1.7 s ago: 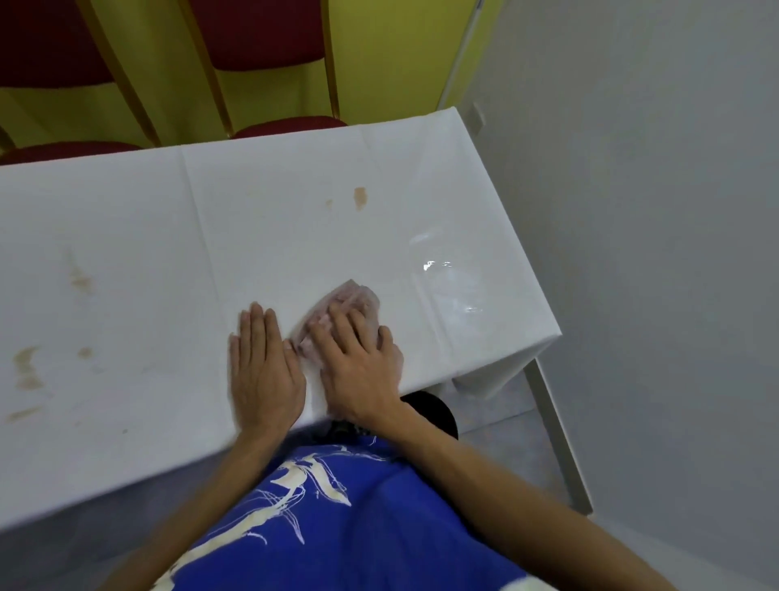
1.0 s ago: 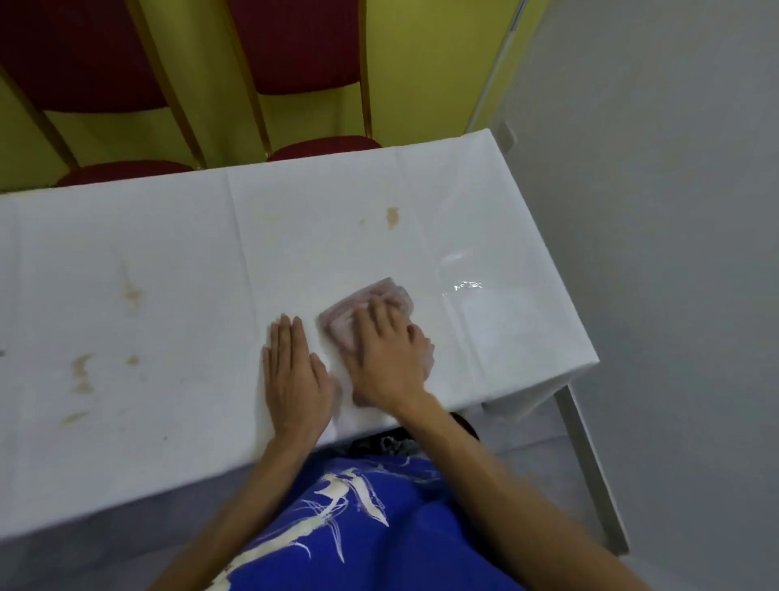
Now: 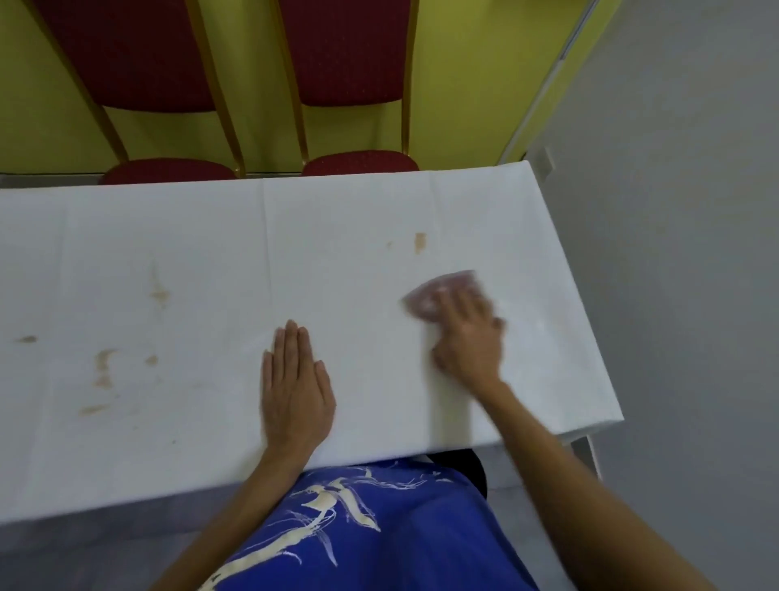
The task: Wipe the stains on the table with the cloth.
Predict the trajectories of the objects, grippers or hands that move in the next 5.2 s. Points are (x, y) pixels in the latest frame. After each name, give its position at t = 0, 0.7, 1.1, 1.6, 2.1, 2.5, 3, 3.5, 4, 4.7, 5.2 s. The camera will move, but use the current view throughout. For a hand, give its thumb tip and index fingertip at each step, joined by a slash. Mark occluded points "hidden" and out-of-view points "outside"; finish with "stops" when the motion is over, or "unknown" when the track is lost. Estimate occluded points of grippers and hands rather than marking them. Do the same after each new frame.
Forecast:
pinkish wiping cloth: (446, 305) (444, 283) (438, 250) (409, 235) (342, 239) (422, 202) (336, 285) (457, 280) (486, 331) (490, 348) (374, 368)
left hand: (315, 363)/(295, 332) (294, 312)/(272, 290) (297, 310)/(275, 288) (299, 310)/(276, 286) (297, 312)/(275, 287) (295, 311)/(274, 288) (295, 315)/(273, 291) (297, 322)/(281, 289) (332, 365)/(319, 333) stops
right hand: (445, 350)/(445, 297) (440, 330)/(441, 280) (430, 236)/(441, 238) (411, 268)/(404, 237) (326, 277)/(325, 242) (421, 227)/(418, 199) (332, 317)/(326, 296) (448, 304)/(444, 280) (493, 356)/(487, 324) (491, 375)/(488, 348) (367, 416)/(363, 382)

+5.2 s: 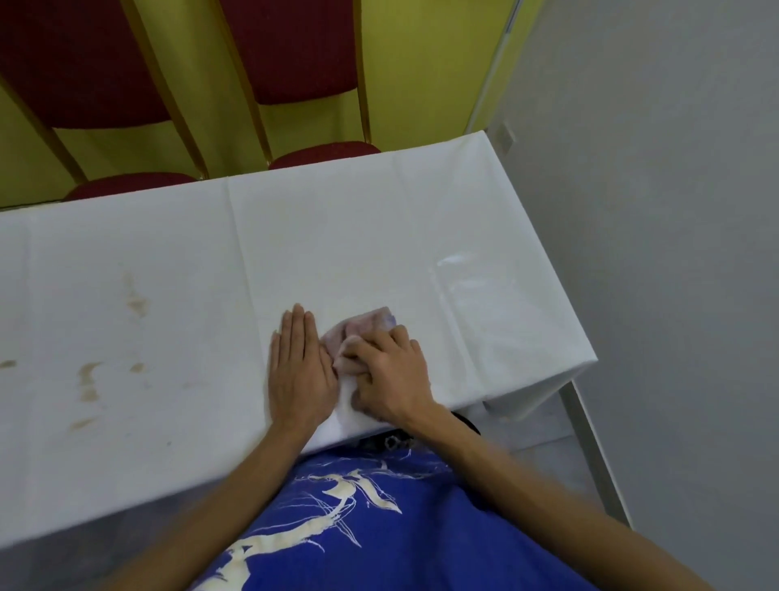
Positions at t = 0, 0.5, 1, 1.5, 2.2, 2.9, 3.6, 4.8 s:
pinkish wiping cloth: (362, 341) (516, 303) (418, 346) (446, 330) (444, 319) (305, 362) (128, 427) (114, 361)
left hand: (321, 350)/(301, 319) (320, 345)/(302, 317) (320, 347)/(303, 318) (324, 371)/(304, 341) (268, 407)/(247, 373) (75, 466)/(47, 435) (34, 503)/(11, 470) (35, 501)/(27, 461)
right hand: (360, 387)/(352, 356) (526, 310)/(515, 297) (431, 374)/(412, 348) (438, 343)/(441, 329) (443, 343)/(458, 309) (312, 383)/(316, 347) (149, 452)/(146, 409) (113, 402)/(110, 355)

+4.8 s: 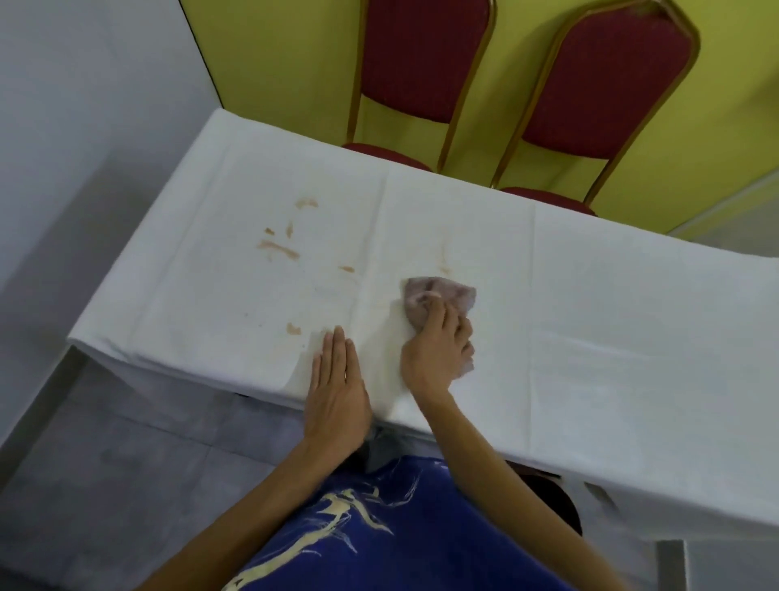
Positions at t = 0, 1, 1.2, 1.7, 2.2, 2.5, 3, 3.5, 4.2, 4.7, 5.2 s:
pinkish wiping cloth: (438, 310) (435, 266) (473, 232) (476, 188) (412, 204) (461, 209) (530, 262) (468, 314) (368, 297) (302, 305) (227, 311)
left hand: (353, 383)/(342, 349) (386, 343)/(368, 310) (386, 340)/(368, 310) (411, 327)/(393, 298) (411, 327)/(392, 297) (408, 329)/(390, 299) (412, 326)/(393, 293) (286, 337)/(277, 300) (175, 320)/(165, 292) stops
right hand: (424, 339)/(433, 303) (447, 296)/(447, 257) (468, 242)/(482, 227) (472, 210)/(487, 186) (434, 225)/(418, 196) (457, 233)/(459, 203) (517, 288)/(532, 263) (443, 343)/(469, 317) (341, 323)/(371, 296) (303, 337)/(317, 302) (213, 340)/(225, 312)

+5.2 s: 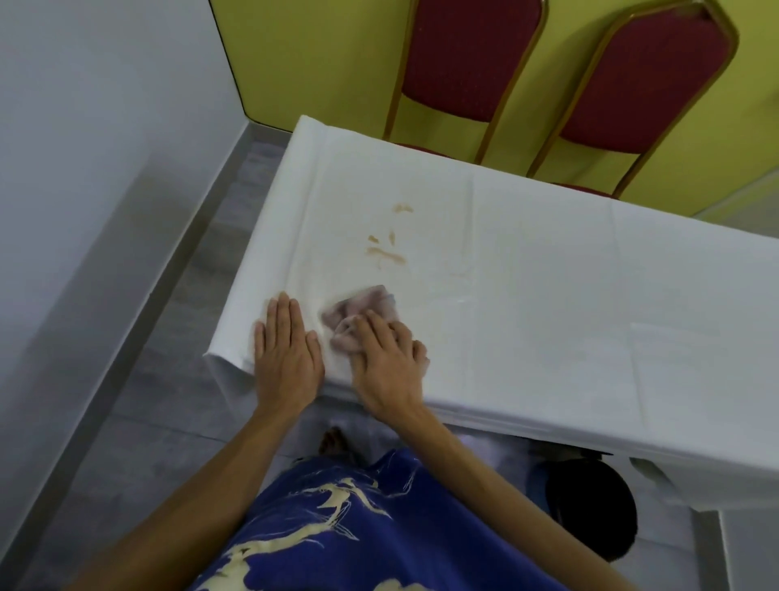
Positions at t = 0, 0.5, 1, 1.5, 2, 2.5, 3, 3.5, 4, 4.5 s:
pinkish wiping cloth: (363, 320) (485, 310) (378, 336) (456, 275) (451, 256) (356, 272) (359, 252) (418, 191) (404, 184) (337, 223)
left hand: (307, 334)/(287, 307) (308, 333)/(287, 305) (295, 316)/(298, 289) (305, 308)/(299, 283) (304, 312)/(292, 281) (325, 281)/(300, 262) (325, 289)/(304, 270) (324, 286)/(303, 266) (327, 290)/(306, 268) (315, 268)/(290, 250)
right hand: (355, 350)/(358, 321) (482, 339)/(498, 305) (398, 350)/(379, 329) (456, 299)/(447, 275) (463, 269)/(455, 246) (374, 301)/(352, 271) (363, 275)/(350, 250) (411, 207)/(413, 184) (408, 214)/(410, 181) (351, 253)/(343, 219)

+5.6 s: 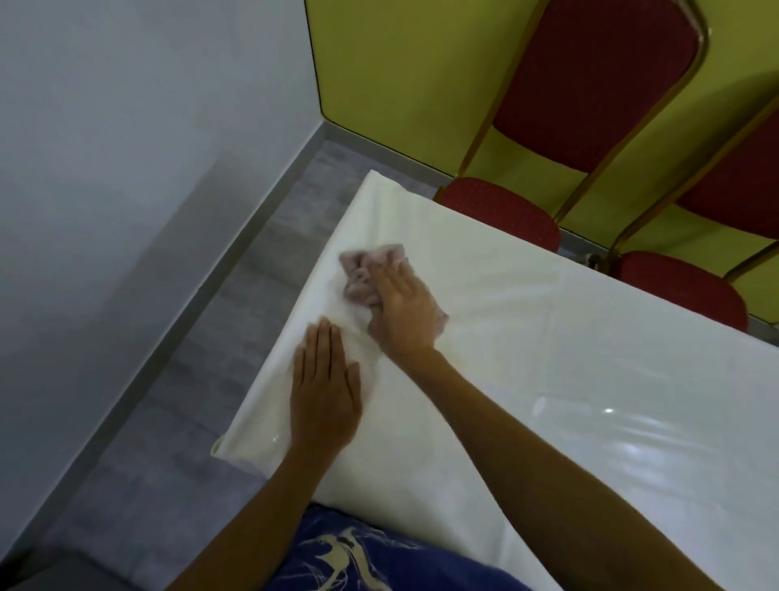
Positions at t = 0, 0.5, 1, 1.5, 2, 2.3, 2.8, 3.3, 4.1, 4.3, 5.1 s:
pinkish wiping cloth: (379, 281) (582, 319) (441, 340) (511, 365) (389, 349) (393, 325) (427, 344) (478, 309) (466, 351) (366, 435) (374, 393)
left hand: (350, 368)/(327, 335) (351, 367)/(330, 332) (354, 349)/(340, 315) (339, 347)/(327, 314) (319, 384)/(309, 347) (317, 396)/(303, 362) (313, 406)/(298, 370) (291, 445)/(279, 405) (294, 447)/(278, 411) (325, 441)/(289, 409) (299, 463)/(273, 428)
right hand: (375, 303)/(373, 267) (581, 335)/(589, 309) (441, 368)/(449, 332) (531, 363)/(522, 344) (409, 345)/(430, 324) (391, 366)/(386, 333) (427, 379)/(417, 350) (491, 328)/(480, 307) (480, 383)/(462, 356) (370, 481)/(357, 451) (379, 430)/(365, 395)

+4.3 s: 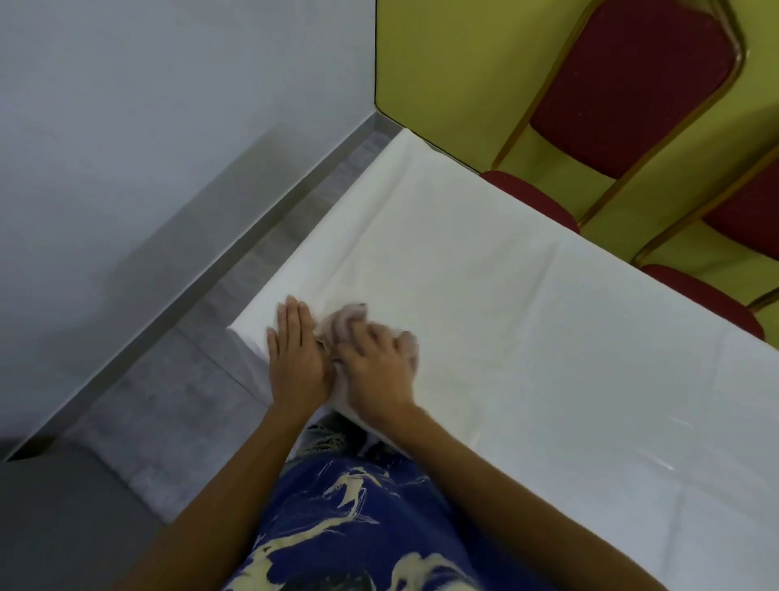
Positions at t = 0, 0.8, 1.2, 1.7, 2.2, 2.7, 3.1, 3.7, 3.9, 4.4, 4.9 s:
pinkish wiping cloth: (358, 335) (372, 301) (474, 346) (316, 348) (536, 422) (430, 409) (584, 473) (662, 498) (743, 533) (553, 445) (526, 397)
left hand: (322, 337)/(298, 306) (298, 346)/(282, 318) (296, 349)/(283, 321) (296, 359)/(277, 324) (283, 360)/(276, 321) (353, 384)/(350, 347) (368, 382)/(370, 348) (448, 421)/(440, 379) (446, 415)/(439, 378) (493, 436)/(478, 393) (479, 439)/(460, 400)
right hand: (354, 372)/(348, 349) (370, 332)/(364, 305) (485, 368)/(478, 345) (305, 386)/(304, 363) (543, 439)/(545, 414) (438, 434)/(439, 402) (574, 487)/(583, 461) (682, 520)/(677, 486) (752, 557)/(758, 533) (567, 480)/(556, 457) (533, 417)/(522, 395)

